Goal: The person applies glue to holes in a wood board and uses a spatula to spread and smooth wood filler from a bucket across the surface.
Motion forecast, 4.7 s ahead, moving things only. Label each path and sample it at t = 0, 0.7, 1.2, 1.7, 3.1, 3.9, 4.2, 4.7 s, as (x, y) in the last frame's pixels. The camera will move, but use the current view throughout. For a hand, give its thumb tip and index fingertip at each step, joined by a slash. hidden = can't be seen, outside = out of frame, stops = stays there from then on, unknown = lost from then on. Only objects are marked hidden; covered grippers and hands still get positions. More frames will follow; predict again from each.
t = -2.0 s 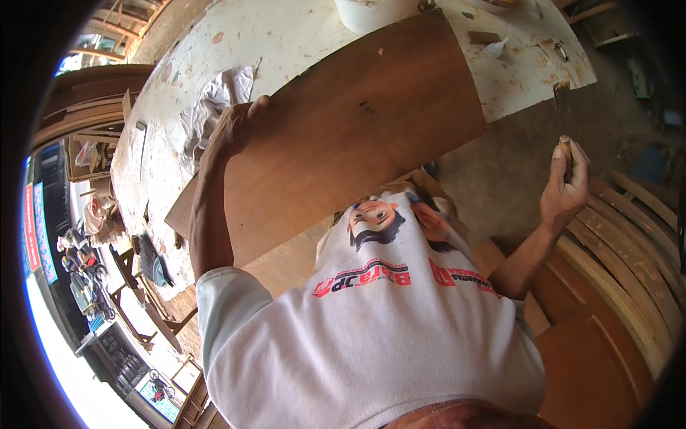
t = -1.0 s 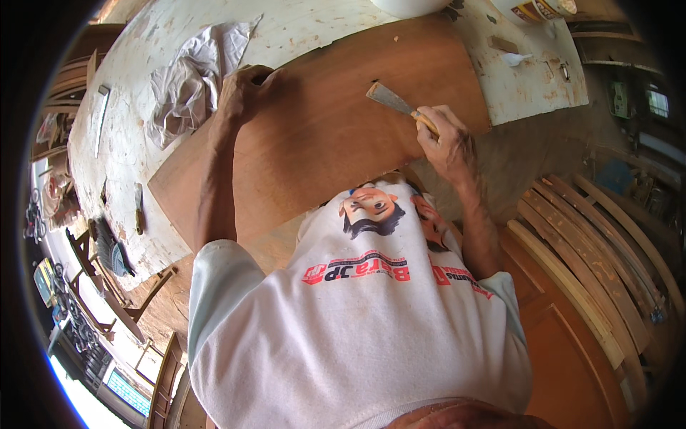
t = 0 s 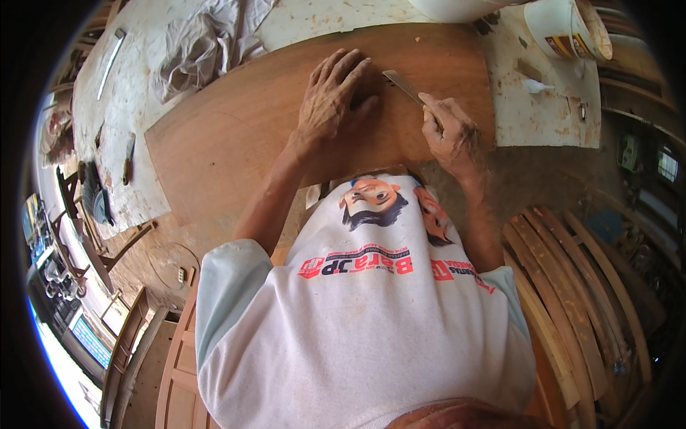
wooden-handled spatula: (422, 104) (425, 123) (445, 128) (434, 106) (439, 114) stops
left hand: (371, 97)/(370, 61) (373, 97)/(376, 64) (407, 125)/(408, 90) (374, 102)/(360, 66) (371, 93)/(365, 65) stops
right hand: (427, 117)/(424, 96) (435, 142)/(431, 119) (452, 141)/(443, 121) (440, 116)/(434, 98) (384, 100)/(393, 70) (388, 101)/(395, 73) (384, 97)/(390, 69) (385, 105)/(393, 74)

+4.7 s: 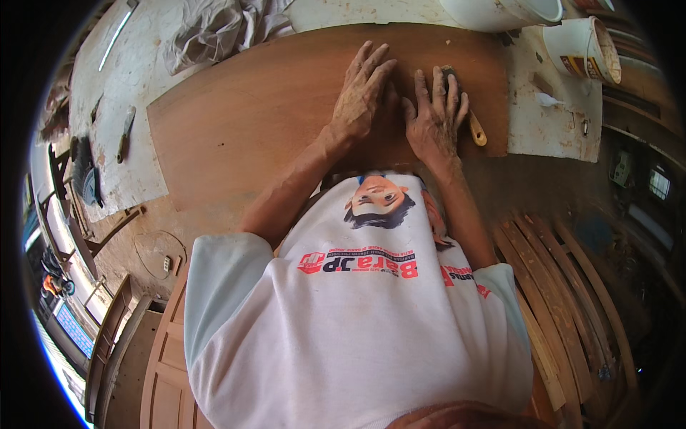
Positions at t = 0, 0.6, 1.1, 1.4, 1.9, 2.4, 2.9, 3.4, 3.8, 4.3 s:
wooden-handled spatula: (467, 110) (467, 110) (467, 110) (467, 110) (467, 110) (467, 110) (485, 104) (467, 88) stops
small white glue bottle: (547, 100) (547, 100) (547, 100) (547, 100) (547, 100) (547, 100) (547, 100) (547, 100) (546, 101) (473, 114)
left hand: (394, 92)/(395, 63) (392, 94)/(395, 79) (392, 92)/(399, 70) (393, 95)/(401, 73) (392, 96)/(401, 75) (394, 97)/(404, 77) (384, 83)/(386, 57) (374, 77)/(372, 54) stops
right hand: (406, 101)/(417, 73) (406, 102)/(422, 72) (407, 100)/(422, 71) (408, 93)/(425, 63) (405, 97)/(429, 67) (413, 93)/(440, 67) (457, 113)/(474, 87) (532, 109)/(545, 114) (532, 96)/(536, 93) (460, 119)/(461, 109)

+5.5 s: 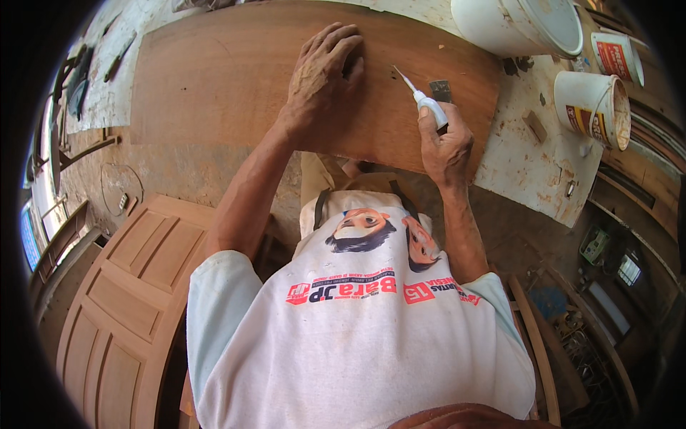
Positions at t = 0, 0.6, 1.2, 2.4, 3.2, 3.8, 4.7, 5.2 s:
wooden-handled spatula: (442, 94) (442, 94) (442, 94) (442, 94) (442, 94) (442, 94) (442, 94) (466, 102)
small white glue bottle: (431, 109) (430, 109) (437, 104) (440, 98) (440, 99) (544, 154) (549, 163) (549, 163)
right hand: (424, 110)/(426, 107) (424, 109)/(427, 107) (431, 103)/(431, 102) (434, 96)/(432, 97) (430, 97)/(429, 99) (532, 152)/(539, 151) (467, 147)/(488, 137) (461, 125)/(472, 110)

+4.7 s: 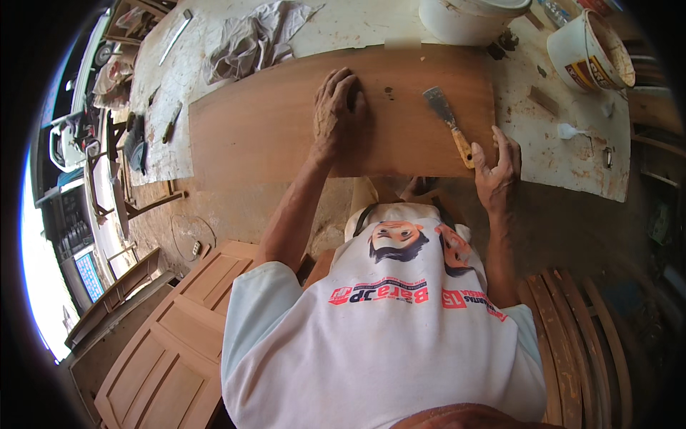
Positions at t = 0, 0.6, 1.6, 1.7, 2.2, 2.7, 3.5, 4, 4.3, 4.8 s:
wooden-handled spatula: (453, 128) (463, 106) (364, 111) (366, 122) (375, 176) (337, 154) (331, 173) (469, 193) (453, 180) (444, 105)
left hand: (362, 94)/(357, 76) (313, 124)/(294, 95) (317, 131)/(282, 98) (316, 133)/(281, 98) (314, 129)/(297, 102) (268, 115)/(253, 95) (229, 121)/(218, 108) (216, 119)/(208, 113) (211, 121)/(200, 116) (210, 128)/(200, 124)
right hand: (483, 146)/(500, 130) (470, 126)/(476, 109) (377, 125)/(382, 115) (381, 136)/(385, 127) (392, 196)/(392, 182) (357, 176)/(360, 164) (358, 201)/(358, 192) (463, 211)/(468, 196) (449, 190)/(460, 176) (445, 113)/(453, 101)

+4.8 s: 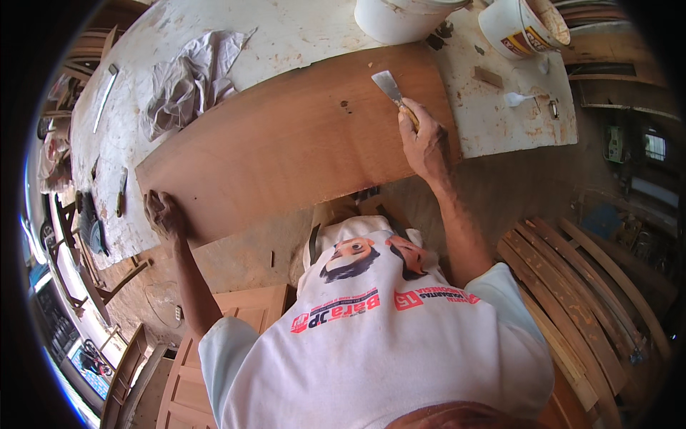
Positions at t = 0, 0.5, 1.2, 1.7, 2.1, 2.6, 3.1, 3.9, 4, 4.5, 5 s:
wooden-handled spatula: (400, 104) (415, 105) (438, 118) (538, 105) (583, 37) outside (589, 88) (550, 59) (557, 66) (505, 42) (473, 38)
left hand: (160, 191)/(149, 190) (162, 193)/(149, 191) (189, 162)/(156, 161) (269, 140)/(235, 134) (270, 139)/(242, 133) (267, 140)/(249, 134) (292, 89)/(260, 82) (403, 19)/(400, 8) (399, 19)/(398, 7) outside outside
right hand: (401, 111)/(405, 98) (418, 113)/(424, 96) (442, 134)/(448, 113) (536, 110)/(532, 98) (583, 44)/(578, 34) (571, 7)/outside (588, 83)/(579, 76) (551, 62)/(546, 62) (554, 63)/(548, 62) (508, 38)/(503, 47) (470, 28)/(471, 43)

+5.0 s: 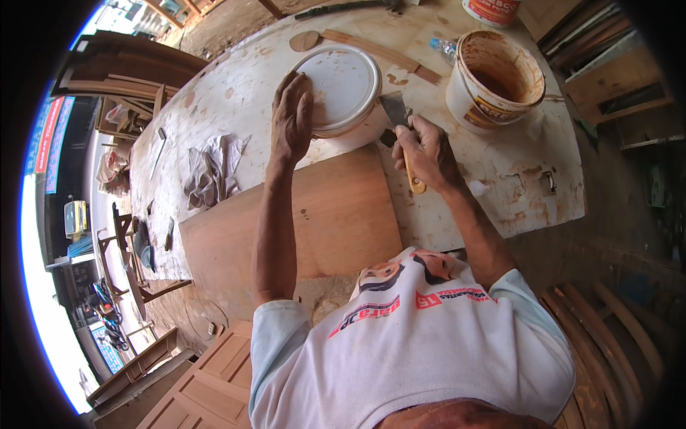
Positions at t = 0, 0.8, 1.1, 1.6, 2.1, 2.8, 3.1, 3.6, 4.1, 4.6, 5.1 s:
wooden-handled spatula: (404, 136) (405, 139) (397, 139) (386, 125) (388, 118) (419, 101) (417, 120) (398, 104) (410, 105) (396, 91) (402, 94)
round white bucket lid: (333, 89) (333, 89) (333, 89) (333, 89) (333, 89) (333, 89) (333, 89) (333, 89) (333, 89) (333, 83) (298, 39)
left hand: (307, 95)/(302, 76) (306, 94)/(298, 71) (306, 93)/(299, 72) (297, 77)/(287, 62) (293, 76)/(286, 66) (318, 72)/(298, 63) (324, 72)/(302, 61) (314, 75)/(295, 67) (320, 76)/(296, 65) (376, 109)/(344, 65) (295, 44)/(290, 27)
right hand: (398, 126)/(403, 142) (400, 124)/(402, 138) (393, 123)/(393, 132) (384, 108)/(374, 111) (386, 102)/(377, 109) (396, 92)/(397, 100) (404, 90)/(404, 110) (389, 81)/(391, 105) (392, 85)/(397, 97) (390, 94)/(399, 88) (393, 97)/(407, 85)

